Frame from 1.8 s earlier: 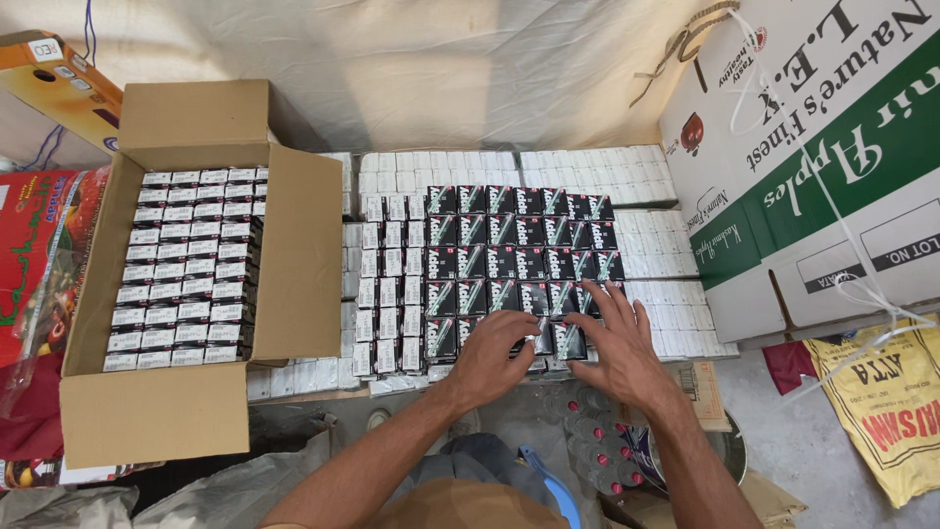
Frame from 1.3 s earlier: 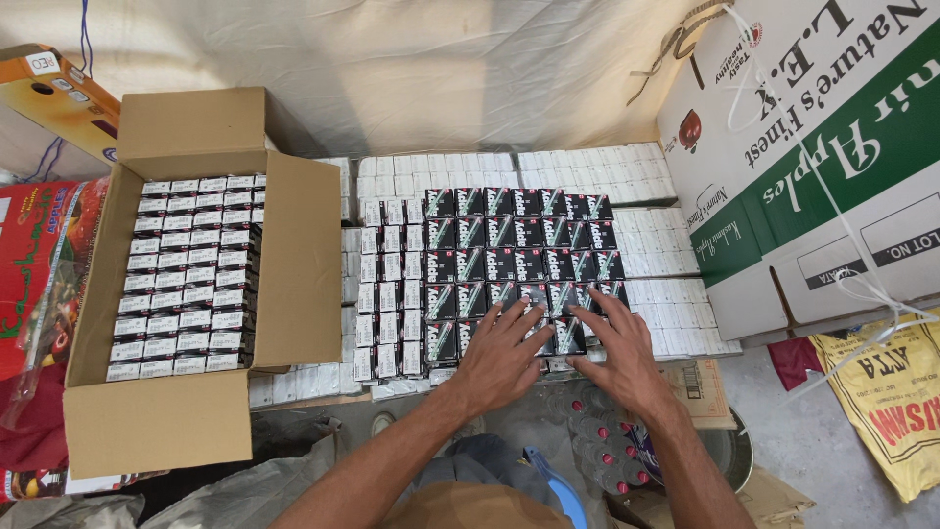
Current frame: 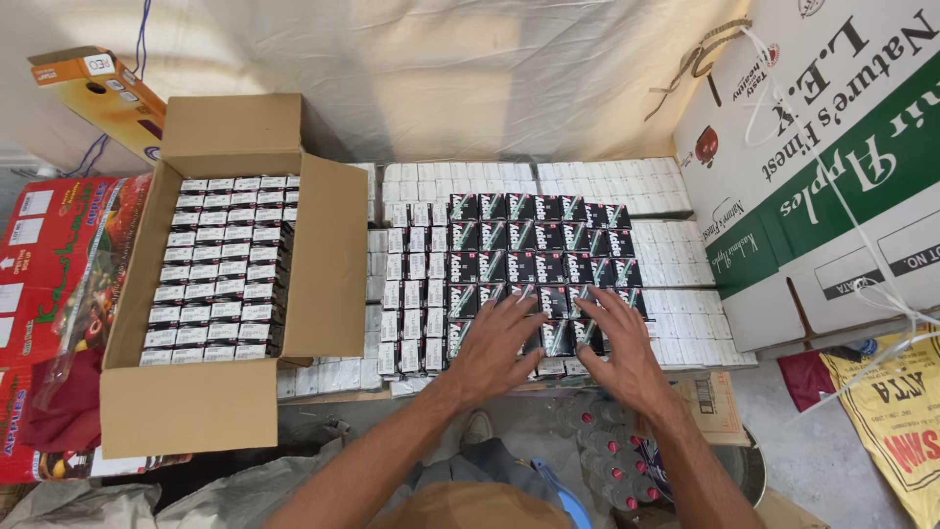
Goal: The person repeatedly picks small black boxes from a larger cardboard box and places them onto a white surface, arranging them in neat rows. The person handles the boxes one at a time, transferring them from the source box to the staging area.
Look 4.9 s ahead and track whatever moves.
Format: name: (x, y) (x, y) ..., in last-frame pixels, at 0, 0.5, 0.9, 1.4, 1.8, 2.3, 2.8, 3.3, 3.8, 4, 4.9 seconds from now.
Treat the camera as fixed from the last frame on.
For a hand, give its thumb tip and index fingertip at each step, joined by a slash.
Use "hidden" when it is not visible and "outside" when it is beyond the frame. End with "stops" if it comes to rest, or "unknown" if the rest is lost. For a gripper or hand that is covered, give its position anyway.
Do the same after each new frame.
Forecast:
small black box: hidden hidden hidden hidden (286, 209) (285, 213) (283, 237) (240, 262) (257, 259) (277, 263) (472, 288)
left hand: (541, 352)/(548, 315) (422, 317)/(423, 286) (311, 307)/(309, 281) (242, 232)/(264, 231) (241, 199)/(286, 210) (245, 208)/(292, 215) (269, 219)/(273, 231) (234, 253)/(217, 263) (231, 248)/(231, 254) (246, 246)/(267, 246) (470, 245)/(502, 264)
right hand: (582, 347)/(573, 299) (441, 309)/(431, 276) (332, 301)/(323, 270) (283, 236)/(285, 219) (304, 218)/(298, 209) (300, 222)/(299, 207) (273, 246)/(287, 229) (247, 271)/(295, 285) (269, 298)/(309, 307) (274, 300)/(298, 300) (457, 308)/(470, 260)

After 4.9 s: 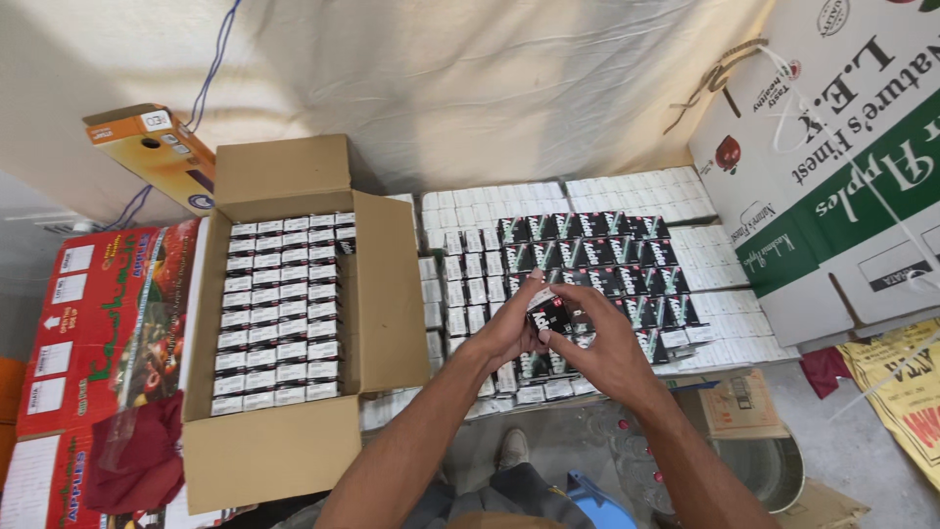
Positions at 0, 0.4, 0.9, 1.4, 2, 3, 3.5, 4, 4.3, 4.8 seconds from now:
small black box: (548, 314) (625, 295) (655, 256) (666, 224) (635, 223) stops
left hand: (538, 273)/(568, 288) (615, 261)/(628, 278) (653, 243)/(642, 244) (643, 228)/(638, 219) (647, 251)/(628, 221) (607, 271)/(607, 244) (470, 304)/(471, 272) (318, 310)/(327, 293) (294, 308)/(301, 291) (287, 242)/(312, 244)
right hand: (544, 336)/(551, 288) (633, 311)/(642, 268) (662, 272)/(668, 238) (663, 243)/(673, 206) (641, 241)/(637, 206) (642, 238)/(634, 221) (503, 280)/(493, 264) (386, 315)/(378, 301) (343, 301)/(337, 283) (334, 253)/(316, 231)

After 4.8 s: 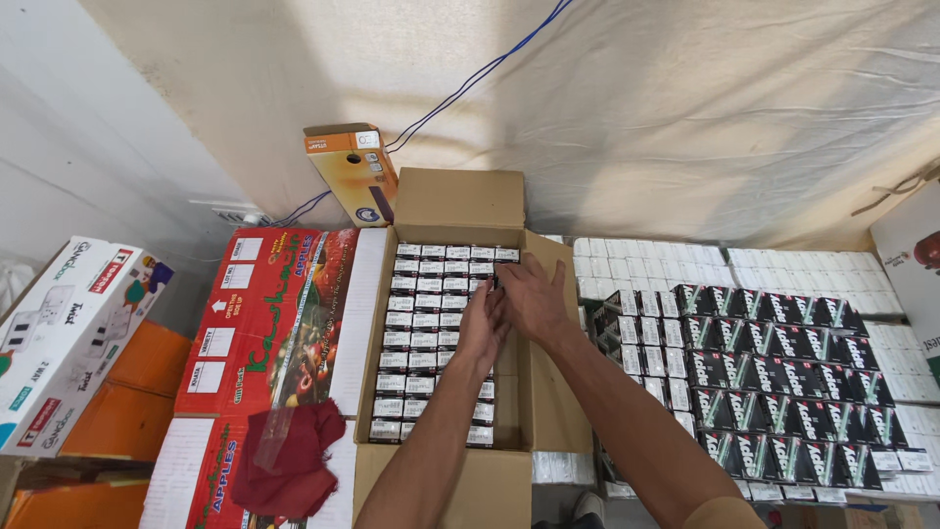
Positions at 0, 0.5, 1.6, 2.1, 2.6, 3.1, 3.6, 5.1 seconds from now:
small black box: (496, 279) (498, 269) (518, 291) (635, 324) (805, 374) (923, 361) (872, 314) (866, 317)
left hand: (484, 281)/(491, 282) (481, 257)/(500, 272) (509, 291)/(507, 284) (616, 322)/(618, 320) (794, 376)/(760, 358) (939, 382)/(904, 354) (886, 354)/(874, 314) (824, 367)/(824, 326)
right hand: (512, 294)/(495, 269) (507, 286)/(498, 271) (524, 289)/(519, 267) (633, 354)/(644, 292) (820, 406)/(829, 350) (921, 390)/(926, 338) (884, 338)/(882, 295) (850, 365)/(839, 325)

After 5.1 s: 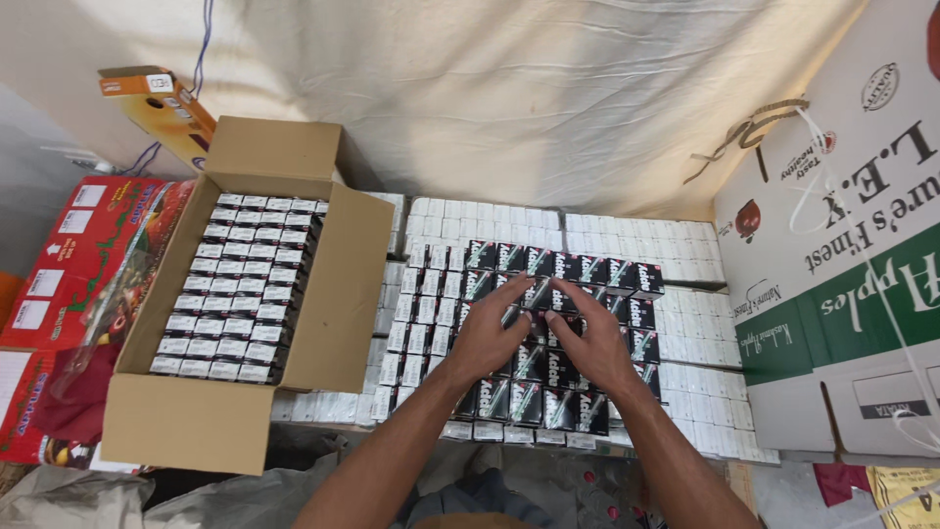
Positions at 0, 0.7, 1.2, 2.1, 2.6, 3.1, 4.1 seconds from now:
small black box: (322, 210) (322, 210) (322, 210) (312, 210) (305, 209) (313, 217) (532, 337)
left hand: (525, 313)/(536, 276) (321, 290)/(327, 259) (242, 220)/(275, 218) (249, 185)/(303, 209) (286, 210)/(302, 215) (296, 206)/(307, 208) (514, 298)/(532, 341)
right hand: (555, 312)/(555, 276) (354, 296)/(354, 263) (286, 238)/(292, 217) (330, 226)/(328, 218) (300, 217)/(300, 179) (299, 244)/(333, 187) (525, 368)/(547, 311)

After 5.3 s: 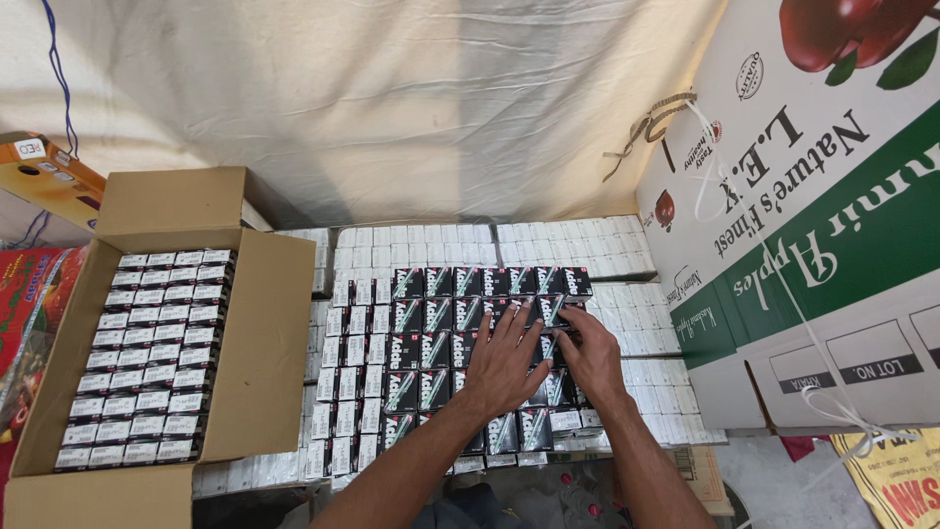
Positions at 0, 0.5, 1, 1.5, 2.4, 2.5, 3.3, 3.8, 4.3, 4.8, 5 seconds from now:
small black box: hidden hidden (122, 474) (118, 466) (112, 456) (107, 458) (122, 453) (86, 446) (190, 392) (359, 381) (422, 379)
left hand: (549, 360)/(542, 322) (534, 355)/(536, 313) (394, 336)/(395, 293) (234, 388)/(245, 358) (127, 458)/(151, 430) (120, 458)/(149, 428) (112, 428)/(136, 398) (90, 418)/(131, 407) (201, 383)/(214, 351) (365, 384)/(364, 334) (422, 389)/(419, 337)
right hand: (558, 332)/(559, 311) (566, 331)/(567, 307) (444, 322)/(443, 293) (253, 378)/(240, 347) (171, 456)/(184, 446) (169, 458)/(183, 446) (170, 459)/(205, 444) (113, 441)/(169, 424) (228, 371)/(232, 363) (370, 411)/(371, 352) (433, 407)/(432, 347)

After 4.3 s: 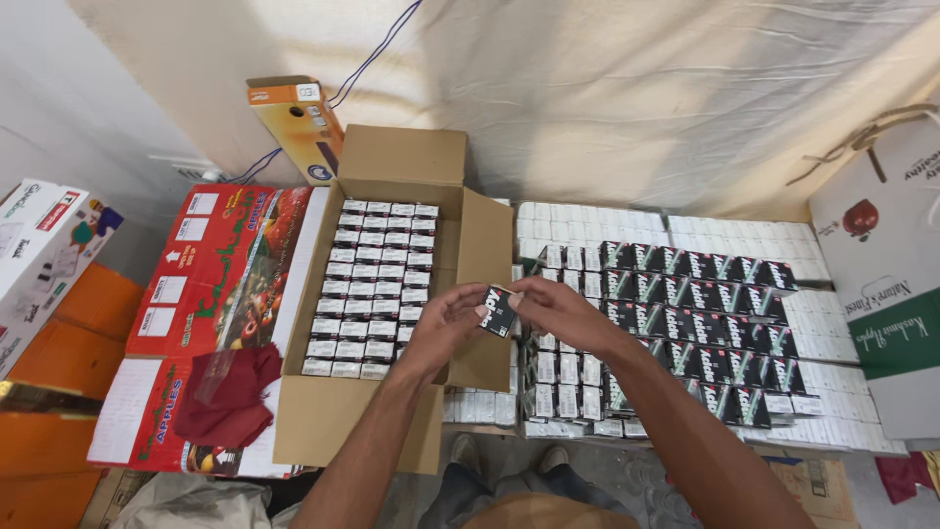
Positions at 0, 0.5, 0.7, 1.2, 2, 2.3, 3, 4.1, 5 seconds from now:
small black box: (498, 312) (644, 325) (695, 333) (818, 323) (795, 303) stops
left hand: (486, 309)/(485, 285) (628, 331)/(612, 289) (680, 344)/(663, 299) (772, 333)/(778, 304) (783, 341)/(784, 309) (779, 339)/(786, 308) (700, 321)/(720, 281) (406, 351)/(420, 321) (408, 365)/(412, 344)
right hand: (518, 301)/(506, 296) (646, 354)/(650, 301) (697, 361)/(701, 305) (813, 348)/(831, 305) (794, 324)/(798, 300) (798, 326)/(802, 300) (795, 316)/(804, 291) (443, 345)/(437, 323) (416, 366)/(423, 345)

